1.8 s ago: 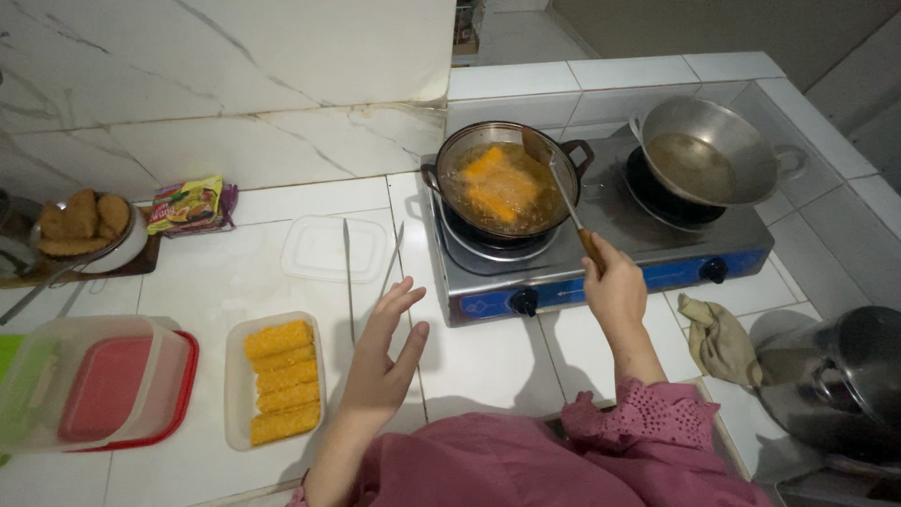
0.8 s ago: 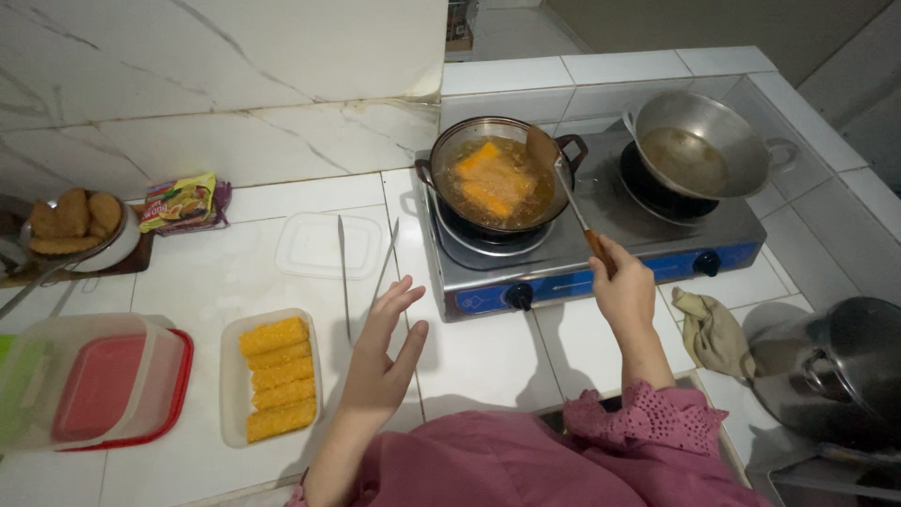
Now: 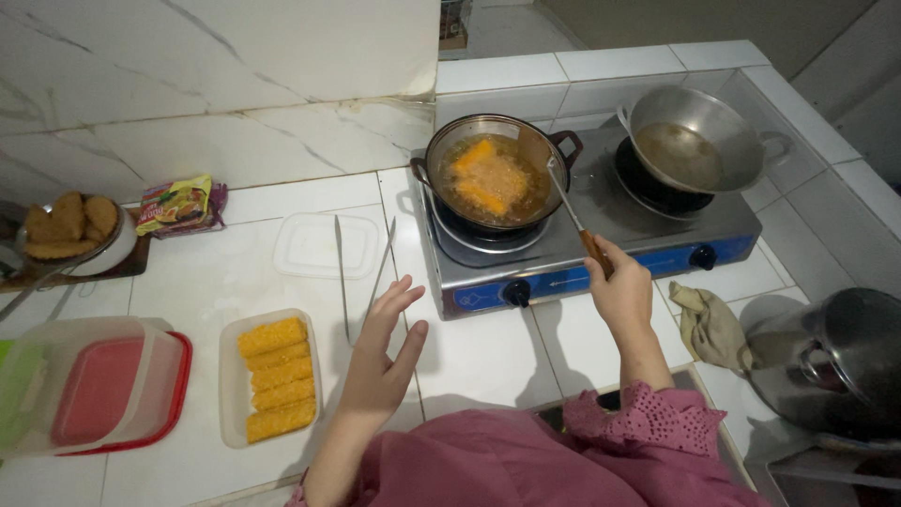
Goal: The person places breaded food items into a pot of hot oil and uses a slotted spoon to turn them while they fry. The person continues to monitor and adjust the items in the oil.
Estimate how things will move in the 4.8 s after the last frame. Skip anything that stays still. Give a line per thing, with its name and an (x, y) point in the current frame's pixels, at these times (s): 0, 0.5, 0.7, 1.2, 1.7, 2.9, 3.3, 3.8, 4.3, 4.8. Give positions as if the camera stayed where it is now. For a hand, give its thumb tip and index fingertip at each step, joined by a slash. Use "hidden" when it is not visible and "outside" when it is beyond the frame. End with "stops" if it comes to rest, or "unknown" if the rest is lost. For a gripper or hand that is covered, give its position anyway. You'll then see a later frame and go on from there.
slotted metal spoon with wooden handle: (565, 199) (557, 202) (557, 202) (564, 199) (574, 193) (547, 206) (561, 203) (538, 207) (526, 225) (524, 220)
orange breaded roll: hidden hidden hidden hidden (515, 177) (517, 168) (531, 162) (499, 165) (478, 186) (462, 201)
right hand: (588, 259)/(599, 235) (584, 262)/(594, 237) (583, 260)/(595, 236) (590, 256)/(600, 234) (606, 239)/(610, 220) (597, 236)/(594, 234) (608, 236)/(604, 233) (596, 248)/(590, 239) (570, 264)/(570, 248) (569, 271)/(573, 249)

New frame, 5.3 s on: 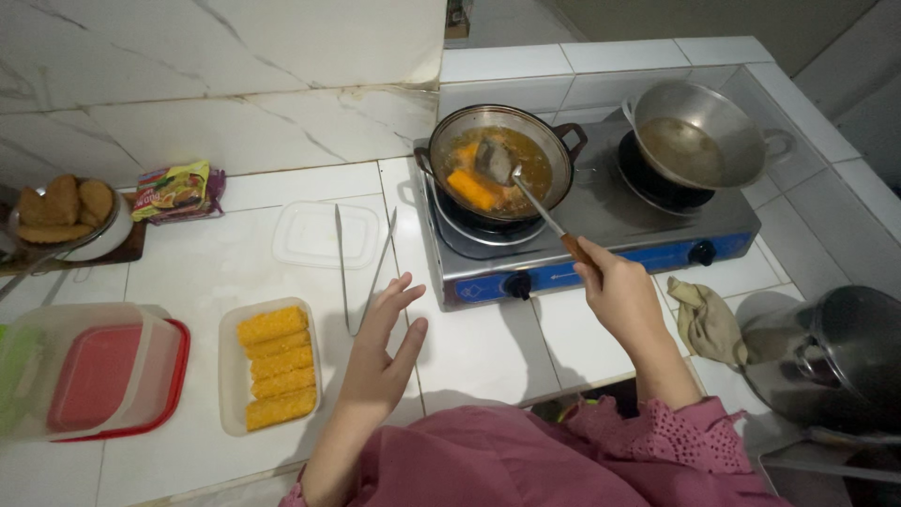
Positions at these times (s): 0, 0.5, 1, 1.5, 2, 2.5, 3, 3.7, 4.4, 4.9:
slotted metal spoon with wooden handle: (536, 204) (521, 217) (541, 199) (572, 183) (562, 186) (571, 191) (575, 182) (577, 185) (574, 193) (585, 199)
left hand: (423, 323)/(422, 291) (423, 322)/(422, 290) (434, 321)/(430, 289) (466, 312)/(460, 276) (461, 310)/(454, 279) (438, 292)/(435, 256) (428, 282)/(422, 245) (430, 279)/(426, 244) (421, 282)/(416, 249) (422, 284)/(421, 251)
right hand: (577, 265)/(583, 238) (564, 270)/(570, 246) (578, 260)/(589, 241) (595, 262)/(595, 248) (586, 264)/(587, 254) (588, 268)/(593, 258) (591, 255)/(595, 244) (594, 259)/(598, 246) (592, 264)/(599, 253) (600, 270)/(606, 256)

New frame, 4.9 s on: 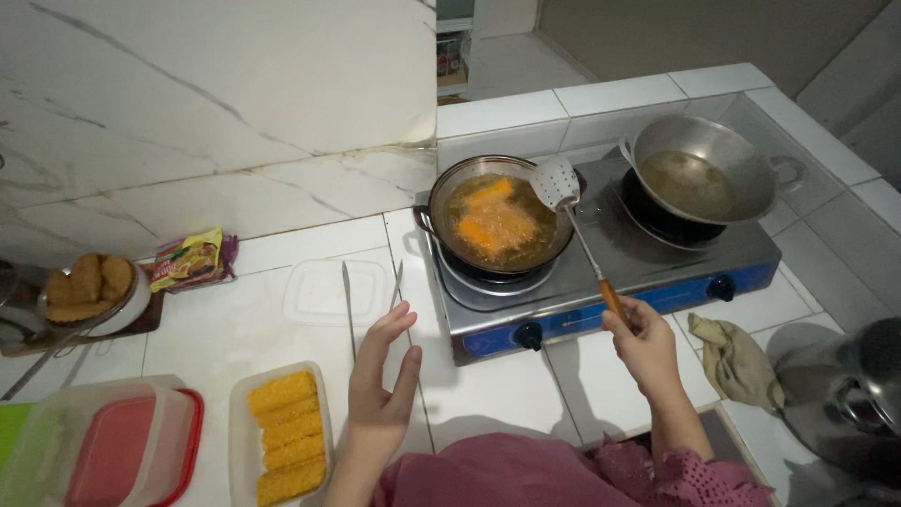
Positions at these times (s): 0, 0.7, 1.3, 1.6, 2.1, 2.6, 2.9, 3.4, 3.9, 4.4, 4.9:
slotted metal spoon with wooden handle: (583, 242) (578, 245) (578, 246) (577, 229) (555, 224) (543, 226) (542, 223) (532, 271) (533, 268) (547, 242) (568, 234)
orange breaded roll: (489, 193) (489, 193) (489, 193) (489, 193) (489, 193) (472, 202) (465, 205) (478, 201) stops
right hand: (605, 314)/(611, 298) (601, 315)/(610, 299) (603, 316)/(611, 300) (603, 294)/(613, 276) (586, 278)/(590, 256) (579, 285)/(584, 262) (584, 287)/(591, 265) (583, 327)/(586, 304) (578, 322)/(584, 301) (586, 308)/(597, 284) (602, 302)/(614, 281)

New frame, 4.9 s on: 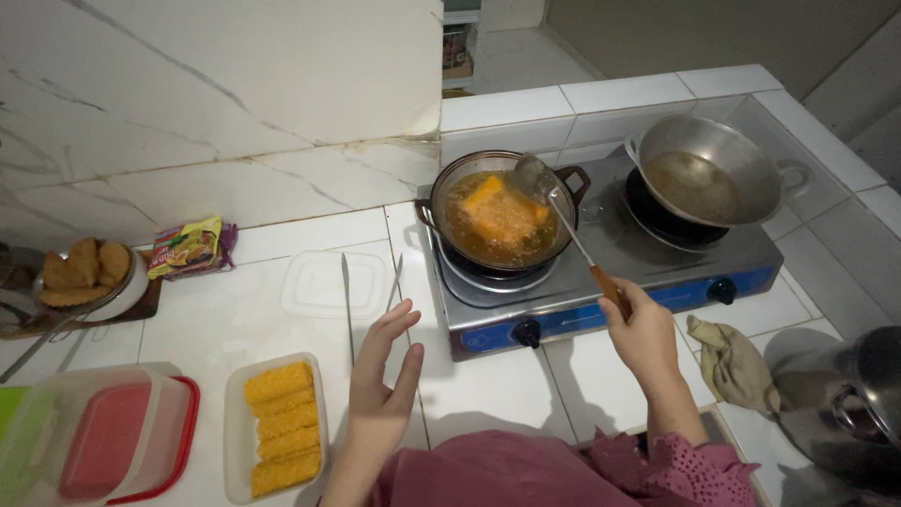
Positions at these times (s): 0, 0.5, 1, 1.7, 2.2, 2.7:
slotted metal spoon with wooden handle: (570, 231) (589, 224) (577, 233) (560, 249) (578, 247) (569, 249)
orange breaded roll: (524, 210) (524, 210) (524, 210) (509, 224) (515, 221) (505, 224)
left hand: (420, 346)/(416, 314) (420, 346)/(418, 313) (442, 319)/(439, 283) (444, 323)/(442, 289) (443, 326)/(441, 292) (436, 329)/(430, 296)
right hand: (601, 300)/(614, 279) (621, 281)/(626, 253) (614, 274)/(617, 253) (618, 281)/(612, 271) (642, 281)/(632, 273) (635, 283)/(626, 273)

